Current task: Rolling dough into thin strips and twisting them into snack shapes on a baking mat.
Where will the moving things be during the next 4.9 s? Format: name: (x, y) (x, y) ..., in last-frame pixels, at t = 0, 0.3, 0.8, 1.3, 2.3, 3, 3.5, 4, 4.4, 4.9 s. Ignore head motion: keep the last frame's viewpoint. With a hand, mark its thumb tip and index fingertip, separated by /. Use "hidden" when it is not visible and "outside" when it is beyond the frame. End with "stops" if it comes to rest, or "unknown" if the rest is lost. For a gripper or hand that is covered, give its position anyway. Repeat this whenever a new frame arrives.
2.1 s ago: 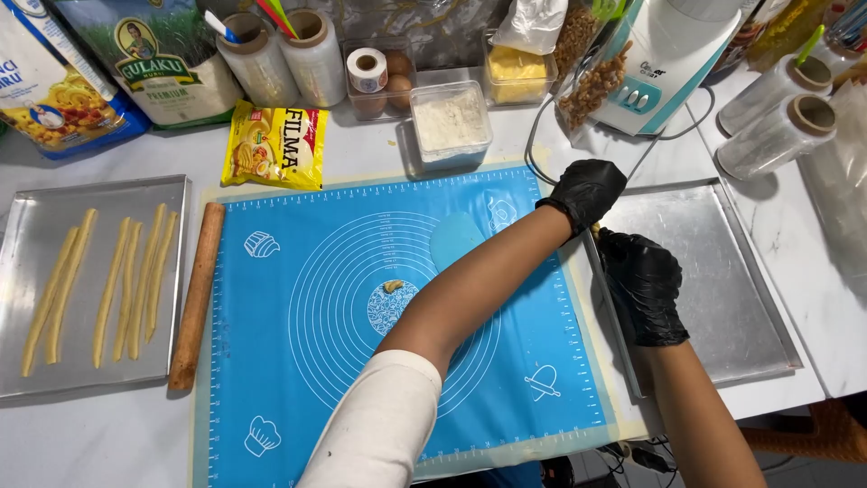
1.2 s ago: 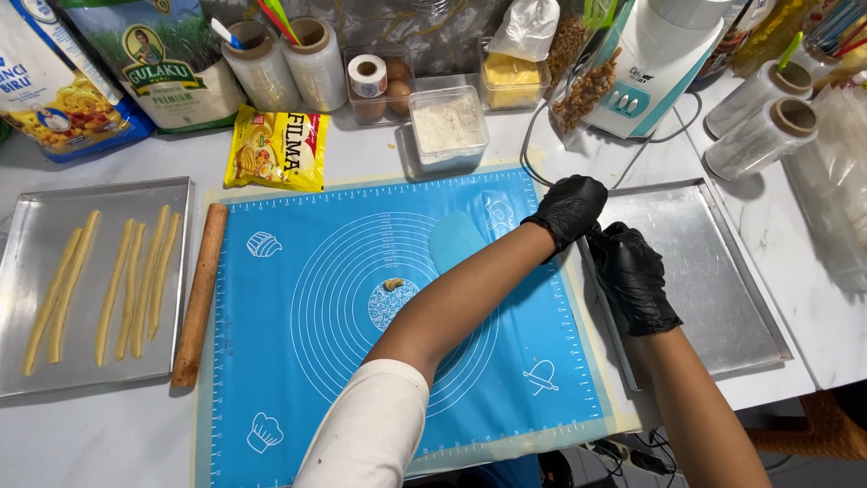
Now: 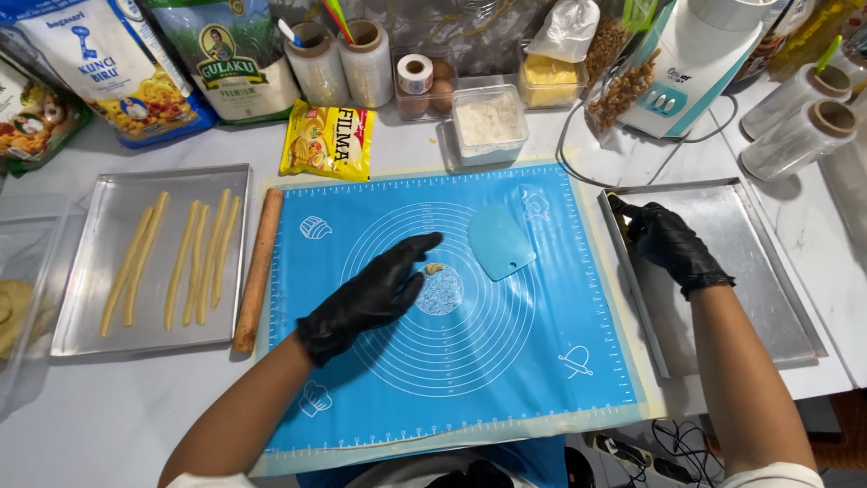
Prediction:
left hand: (416, 274)/(442, 235) (298, 308)/(297, 263) (154, 278)/(148, 257) (174, 200)/(151, 188) (451, 300)/(459, 279) outside (13, 309)/(3, 313) (13, 319)/outside (141, 198)/(107, 168) (229, 200)/(226, 189)
right hand: (635, 238)/(622, 230) (644, 236)/(615, 196) (575, 216)/(576, 177) (455, 278)/(451, 255) (461, 284)/(464, 250) (476, 272)/(461, 247) (473, 269)/(456, 245) (473, 267)/(455, 246) (509, 242)/(495, 223) (512, 234)/(493, 222)

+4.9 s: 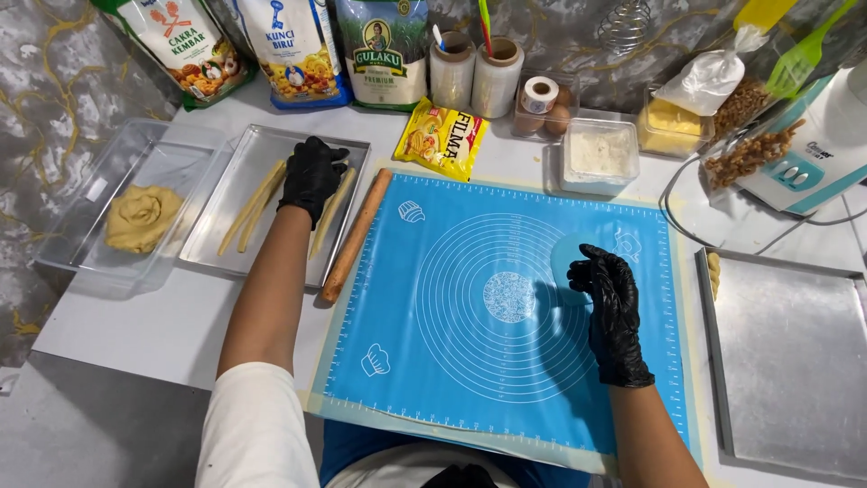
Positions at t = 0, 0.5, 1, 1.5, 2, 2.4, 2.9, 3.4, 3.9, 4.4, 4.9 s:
thin dough strip: (332, 213) (327, 228) (332, 193) (505, 278) (472, 278) (480, 273) (484, 277) (482, 279) (479, 277) (475, 276) (484, 279)
left hand: (341, 171)/(340, 161) (356, 188)/(354, 180) (337, 166)/(334, 154) (493, 236)/(496, 228) (444, 261)/(445, 251) (434, 264)/(438, 263) (435, 265)/(433, 263) (430, 270)/(430, 270) (457, 277)/(467, 260) (469, 278)/(475, 272) (465, 279)/(473, 272)
right hand: (603, 261)/(584, 247) (590, 261)/(581, 245) (569, 274)/(555, 252) (557, 280)/(504, 278) (519, 300)/(516, 283) (537, 292)/(533, 277) (543, 299)/(541, 289) (547, 303)/(538, 291) (507, 291)/(502, 274) (482, 278)/(487, 275) (510, 290)/(512, 285)

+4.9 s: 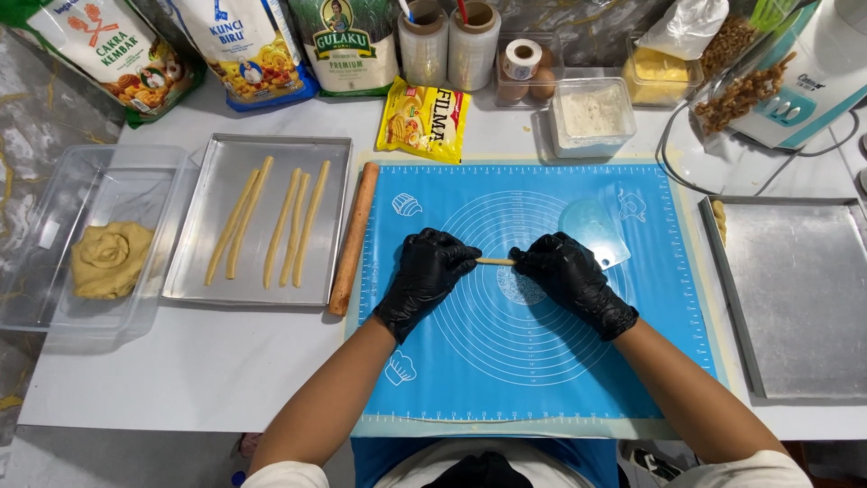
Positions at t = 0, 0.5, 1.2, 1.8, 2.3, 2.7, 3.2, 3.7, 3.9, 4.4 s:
thin dough strip: (494, 262) (503, 262) (508, 261) (487, 261) (493, 262) (499, 261) (489, 261) (529, 265) (551, 267) (548, 264)
left hand: (471, 263)/(479, 255) (469, 261)/(474, 255) (454, 258)/(456, 253) (481, 287)/(481, 246) (469, 285)/(457, 241) (461, 279)/(451, 232) (460, 271)/(458, 231) (450, 265)/(456, 251) (461, 266)/(462, 256) (459, 262)/(457, 258)
right hand: (520, 267)/(520, 262) (542, 268)/(540, 261) (563, 272)/(564, 260) (495, 293)/(487, 249) (524, 300)/(521, 251) (539, 287)/(548, 238) (507, 285)/(511, 233) (475, 293)/(463, 246) stops

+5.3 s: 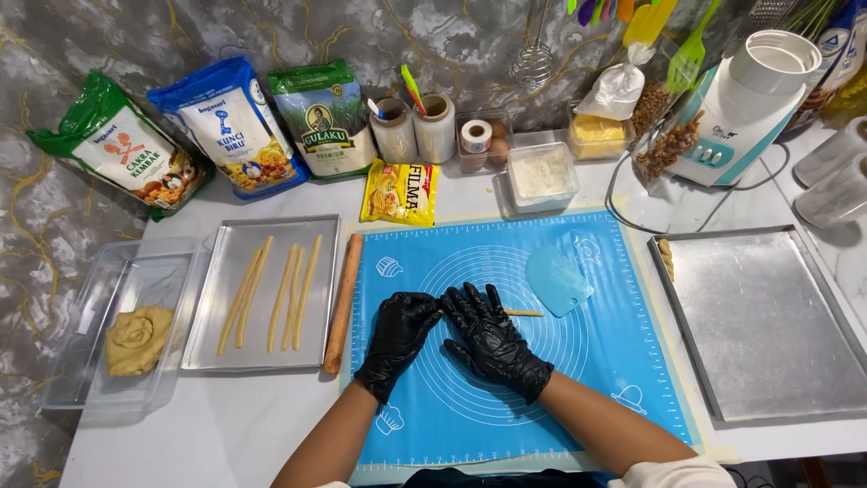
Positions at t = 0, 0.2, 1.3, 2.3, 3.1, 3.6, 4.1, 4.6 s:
thin dough strip: (511, 312) (512, 311) (476, 309) stops
left hand: (439, 311)/(441, 308) (440, 313)/(443, 307) (467, 321)/(475, 286) (475, 312)/(480, 300) (479, 313)/(482, 308) (473, 312)/(484, 299) (473, 331)/(483, 298) (483, 314)/(487, 301)
right hand: (445, 344)/(442, 303) (445, 344)/(443, 303) (480, 319)/(479, 278) (481, 311)/(479, 303) (484, 299)/(487, 295) (494, 311)/(487, 301) (484, 342)/(478, 301) (483, 308)/(481, 303)

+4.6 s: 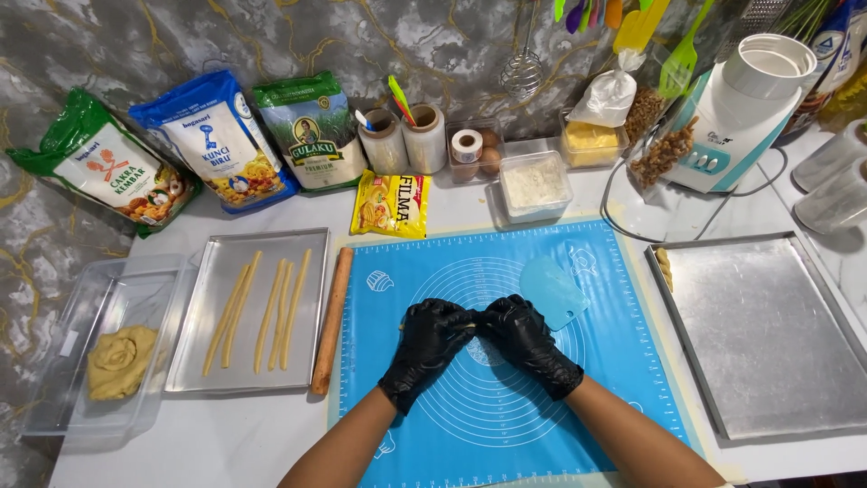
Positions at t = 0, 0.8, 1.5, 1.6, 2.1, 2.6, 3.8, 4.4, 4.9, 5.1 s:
thin dough strip: (471, 325) (473, 327) (470, 327) (471, 328) (465, 328) (463, 328) (459, 328) stops
light blue dough scraper: (553, 290) (553, 290) (553, 290) (553, 290) (553, 290) (563, 269) (580, 271) stops
left hand: (474, 332)/(478, 318) (456, 330)/(458, 325) (436, 330)/(438, 325) (432, 332)/(434, 327) (422, 337)/(425, 321) (386, 320)/(377, 303) (430, 328)/(424, 290) (429, 306)/(440, 265) (424, 299)/(430, 289) (407, 303)/(433, 290)
right hand: (474, 325)/(472, 320) (493, 327)/(487, 319) (510, 330)/(506, 320) (514, 329)/(511, 320) (514, 329)/(512, 317) (551, 312)/(549, 297) (482, 356)/(487, 308) (505, 397)/(491, 360) (504, 376)/(498, 356) (501, 375)/(496, 379)

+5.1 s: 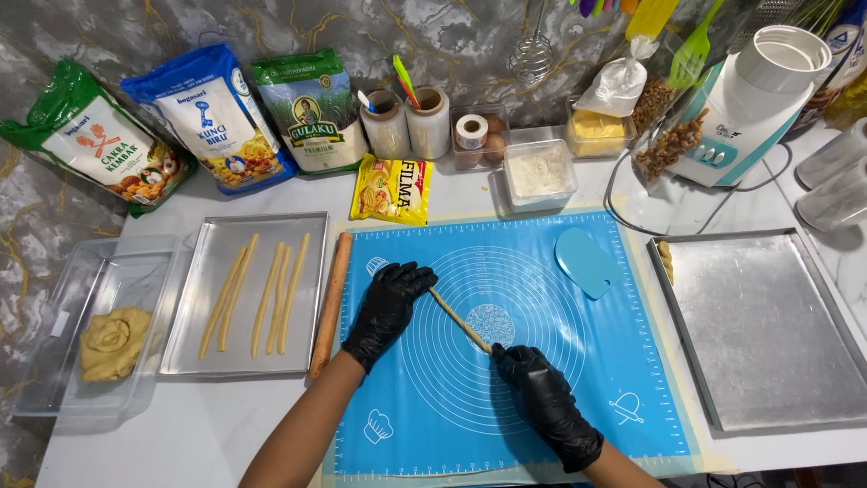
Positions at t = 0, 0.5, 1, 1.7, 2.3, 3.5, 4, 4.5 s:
thin dough strip: (459, 320) (461, 305) (463, 310) (463, 315) (465, 304) stops
left hand: (409, 289)/(436, 276) (409, 310)/(420, 306) (425, 318)/(428, 285) (415, 305)/(434, 280) (415, 315)/(430, 300) (421, 327)/(428, 295) (406, 306)/(424, 287) (414, 322)/(427, 297)
right hand: (502, 363)/(496, 366) (512, 303)/(508, 293) (517, 337)/(491, 298) (522, 353)/(503, 323) (505, 300)/(502, 291) (513, 320)/(502, 291) (509, 288)/(519, 292) (513, 329)/(532, 298)

